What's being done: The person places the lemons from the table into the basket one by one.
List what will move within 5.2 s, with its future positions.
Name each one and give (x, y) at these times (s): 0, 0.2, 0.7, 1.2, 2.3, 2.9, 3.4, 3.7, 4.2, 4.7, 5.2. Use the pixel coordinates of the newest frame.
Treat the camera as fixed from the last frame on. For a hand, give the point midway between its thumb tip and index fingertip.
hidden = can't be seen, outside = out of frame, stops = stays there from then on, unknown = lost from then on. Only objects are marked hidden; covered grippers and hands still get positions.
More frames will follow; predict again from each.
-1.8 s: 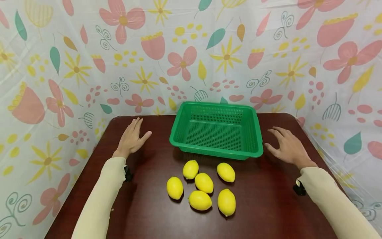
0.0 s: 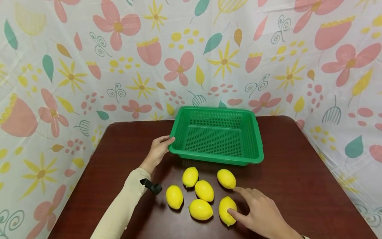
yellow lemon: (227, 211) (227, 211) (227, 210) (231, 206) (237, 157) (230, 128) (227, 123) (226, 126) stops
right hand: (236, 200) (233, 204) (228, 208) (231, 203) (238, 156) (232, 127) (230, 123) (230, 125) (231, 130) (227, 121) (235, 136)

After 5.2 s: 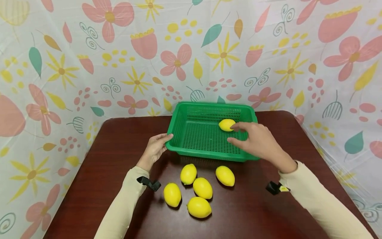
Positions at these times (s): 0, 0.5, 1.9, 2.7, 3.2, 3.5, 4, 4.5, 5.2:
yellow lemon: (225, 176) (225, 176) (226, 175) (229, 177) (230, 160) (228, 144) (217, 122) (211, 121) (210, 125)
right hand: (235, 134) (236, 170) (229, 175) (231, 176) (232, 161) (230, 143) (221, 122) (216, 120) (214, 122)

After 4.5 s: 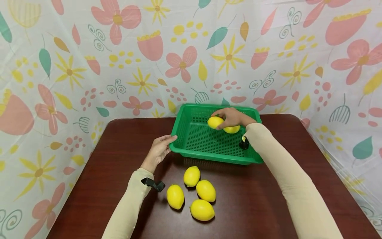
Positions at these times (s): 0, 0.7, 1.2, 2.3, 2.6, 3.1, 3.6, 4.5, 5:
yellow lemon: (206, 191) (206, 191) (206, 191) (206, 191) (206, 190) (206, 190) (208, 189) (216, 178) (216, 149)
right hand: (220, 122) (218, 124) (223, 122) (210, 188) (208, 188) (208, 187) (210, 187) (217, 175) (217, 146)

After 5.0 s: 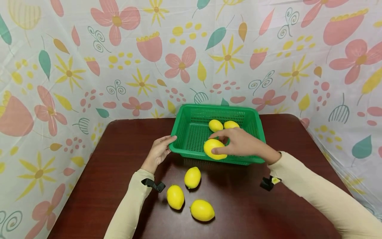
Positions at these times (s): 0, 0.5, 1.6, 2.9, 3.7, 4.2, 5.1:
yellow lemon: (215, 149) (209, 129) (199, 126) stops
right hand: (216, 146) (211, 126) (202, 125) (206, 121) (211, 154) (206, 192) (204, 213)

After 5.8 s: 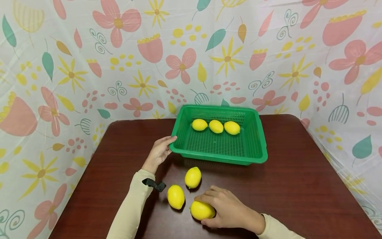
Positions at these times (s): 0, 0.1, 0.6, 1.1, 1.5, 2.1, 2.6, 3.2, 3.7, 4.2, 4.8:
yellow lemon: (203, 210) (204, 210) (208, 203) (217, 186) (222, 166) (226, 141) (226, 129) (225, 133) (225, 136) stops
right hand: (203, 212) (204, 212) (209, 205) (218, 187) (224, 166) (230, 142) (229, 129) (229, 134) (229, 137) (230, 129) (226, 129)

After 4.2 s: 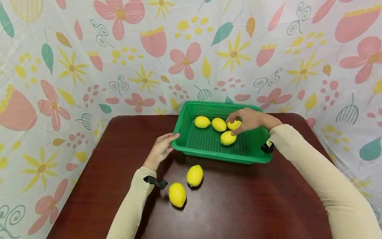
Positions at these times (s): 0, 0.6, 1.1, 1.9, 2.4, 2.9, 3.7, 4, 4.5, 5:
yellow lemon: (195, 176) (195, 176) (195, 176) (195, 176) (195, 176) (196, 176) (198, 175) (200, 173) (208, 157) (211, 141)
right hand: (234, 128) (231, 128) (216, 155) (200, 178) (199, 177) (199, 178) (202, 178) (204, 175) (212, 159) (216, 144)

